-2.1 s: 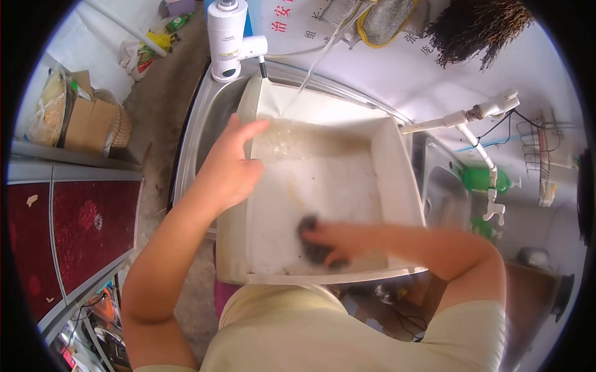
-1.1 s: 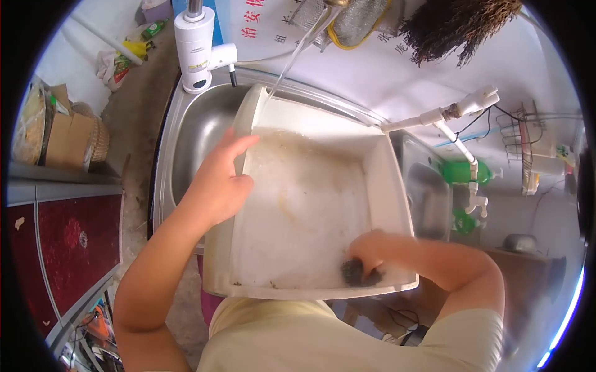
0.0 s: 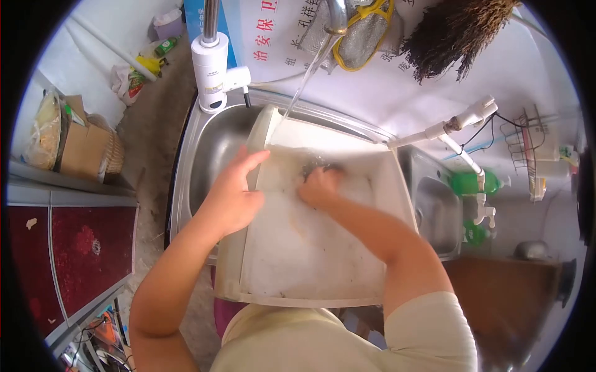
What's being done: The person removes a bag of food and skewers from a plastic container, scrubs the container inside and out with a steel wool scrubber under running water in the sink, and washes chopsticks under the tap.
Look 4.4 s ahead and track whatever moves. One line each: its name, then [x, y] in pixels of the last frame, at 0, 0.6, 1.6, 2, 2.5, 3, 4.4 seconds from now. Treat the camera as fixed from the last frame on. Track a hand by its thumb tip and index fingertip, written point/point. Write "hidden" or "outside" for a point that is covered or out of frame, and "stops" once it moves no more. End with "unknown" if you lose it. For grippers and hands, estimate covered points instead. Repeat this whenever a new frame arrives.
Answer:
white plastic container: [315, 214] [324, 214] [328, 213] [326, 208] [318, 212] [321, 216] [320, 222]
steel wool scrubber: [317, 171] [249, 241] [253, 185] [281, 161] [256, 125] [264, 104] [284, 135]
left hand: [251, 196]/[268, 153] [252, 187]/[248, 145] [251, 164]/[243, 149] [231, 169]/[225, 145] [233, 168]/[216, 146] [243, 167]/[227, 153] [260, 196]/[250, 156]
right hand: [299, 179]/[323, 172] [243, 230]/[251, 201] [244, 189]/[258, 153] [273, 175]/[280, 143] [264, 150]/[253, 129] [266, 137]/[262, 112] [295, 142]/[288, 122]

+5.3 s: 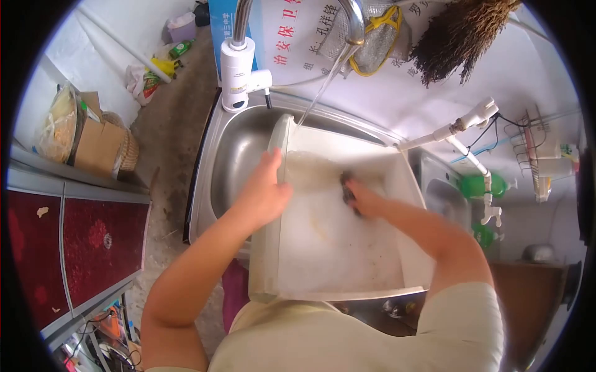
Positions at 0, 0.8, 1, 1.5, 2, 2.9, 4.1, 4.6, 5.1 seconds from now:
white plastic container: [333, 216] [337, 216] [346, 221] [366, 257] [362, 231] [339, 165] [347, 139] [347, 137] [342, 130]
steel wool scrubber: [349, 191] [300, 217] [337, 245] [418, 264] [531, 232] [445, 162] [393, 167] [395, 167] [369, 174]
left hand: [283, 183]/[272, 150] [286, 182]/[282, 154] [292, 184]/[297, 180] [307, 176]/[289, 197] [272, 142]/[288, 142] [277, 114]/[287, 120] [335, 60]/[323, 57] [340, 59]/[329, 59] [345, 54]/[331, 49]
right hand: [342, 213]/[333, 193] [308, 233]/[296, 215] [346, 255]/[335, 240] [410, 288]/[432, 259] [513, 256]/[552, 239] [432, 186]/[452, 160] [381, 168]/[409, 163] [384, 164]/[406, 166] [355, 169]/[379, 170]

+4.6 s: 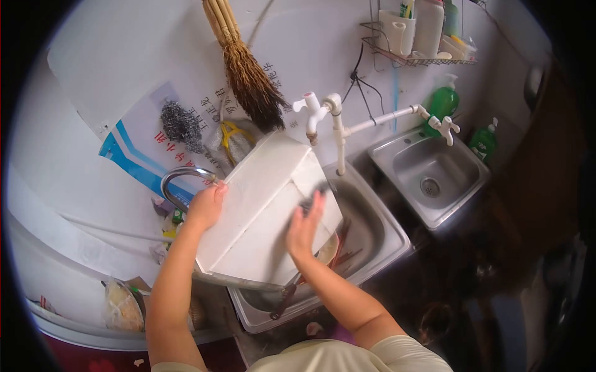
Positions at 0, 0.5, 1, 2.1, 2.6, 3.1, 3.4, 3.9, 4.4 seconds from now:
white plastic container: [268, 214] [267, 211] [261, 210] [264, 214] [264, 212] [272, 210] [273, 210] [281, 211] [281, 211]
steel wool scrubber: [312, 201] [306, 218] [259, 224] [206, 224] [242, 208] [299, 177] [334, 180] [345, 217] [336, 237]
left hand: [223, 187]/[224, 187] [225, 179]/[223, 179] [226, 184]/[224, 183] [201, 207]/[202, 195] [199, 214]/[201, 198] [199, 210]/[207, 196] [214, 210]/[216, 196] [243, 229]/[218, 197] [243, 229]/[220, 198]
right hand: [301, 207]/[319, 192] [292, 225]/[312, 209] [253, 247]/[256, 220] [220, 237]/[215, 219] [250, 228]/[241, 205] [292, 194]/[306, 170] [322, 183]/[337, 170] [332, 212]/[344, 207] [331, 229]/[341, 232]

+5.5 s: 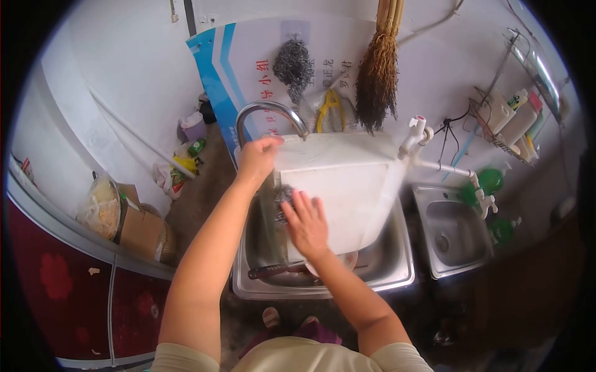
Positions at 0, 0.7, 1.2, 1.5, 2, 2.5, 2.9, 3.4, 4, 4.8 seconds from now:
steel wool scrubber: [283, 205] [347, 167] [319, 167] [284, 168] [369, 155] [400, 170] [374, 227] [374, 225] [374, 223] [366, 158]
left hand: [275, 150]/[280, 143] [283, 166]/[266, 138] [283, 181]/[262, 149] [281, 185]/[261, 151] [279, 186]/[271, 158] [264, 193]/[272, 170] [318, 192]/[322, 166] [349, 197]/[359, 165] [352, 196]/[361, 164] [302, 204]/[318, 175]
right hand: [293, 219]/[290, 197] [340, 159]/[347, 161] [316, 162]/[326, 163] [285, 177]/[289, 169] [357, 166]/[363, 164] [398, 174]/[404, 168] [387, 208]/[388, 207] [386, 201]/[373, 203] [389, 207]/[379, 213] [364, 163]/[374, 167]

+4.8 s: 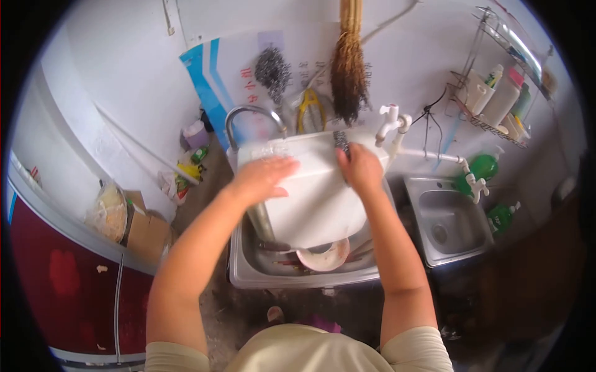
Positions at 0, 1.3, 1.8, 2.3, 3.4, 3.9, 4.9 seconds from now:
white plastic container: [309, 186] [324, 186] [325, 185] [328, 187] [330, 192] [328, 190] [326, 189]
steel wool scrubber: [342, 147] [377, 177] [403, 197] [399, 194] [390, 185] [403, 201] [384, 190]
left hand: [285, 192]/[297, 165] [263, 165]/[278, 171] [282, 134]/[296, 125] [284, 166]/[294, 168] [278, 214]/[283, 217] [275, 173]/[285, 172] [272, 189]/[273, 181]
right hand: [340, 151]/[350, 155] [376, 188]/[381, 175] [398, 209]/[405, 197] [393, 204]/[400, 193] [384, 198]/[392, 185] [394, 212]/[405, 200] [376, 204]/[387, 187]

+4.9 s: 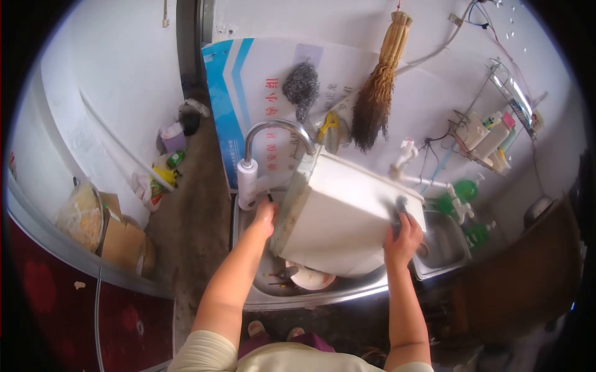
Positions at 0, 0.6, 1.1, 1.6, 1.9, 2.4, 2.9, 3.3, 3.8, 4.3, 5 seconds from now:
white plastic container: [345, 212] [349, 213] [354, 223] [359, 234] [359, 241] [343, 293] [316, 305] [326, 303] [351, 290] [347, 294] [339, 292]
steel wool scrubber: [399, 216] [398, 217] [409, 217] [416, 216] [422, 218] [412, 282] [372, 333] [380, 333] [387, 340] [390, 342] [350, 294]
left hand: [277, 207]/[277, 199] [279, 190]/[280, 187] [294, 199]/[278, 183] [289, 233]/[274, 209] [277, 236]/[264, 211] [258, 295]/[238, 265] [235, 325]/[220, 295] [231, 268]/[236, 257] [274, 306]/[270, 274] [276, 322]/[266, 283] [279, 315]/[261, 280]
right hand: [390, 227]/[402, 213] [388, 229]/[402, 215] [402, 228]/[415, 214] [405, 223]/[416, 210] [409, 224]/[421, 212] [402, 282]/[418, 276] [361, 332]/[379, 329] [369, 333]/[386, 329] [379, 345]/[391, 338] [381, 345]/[393, 335] [363, 323]/[369, 307]

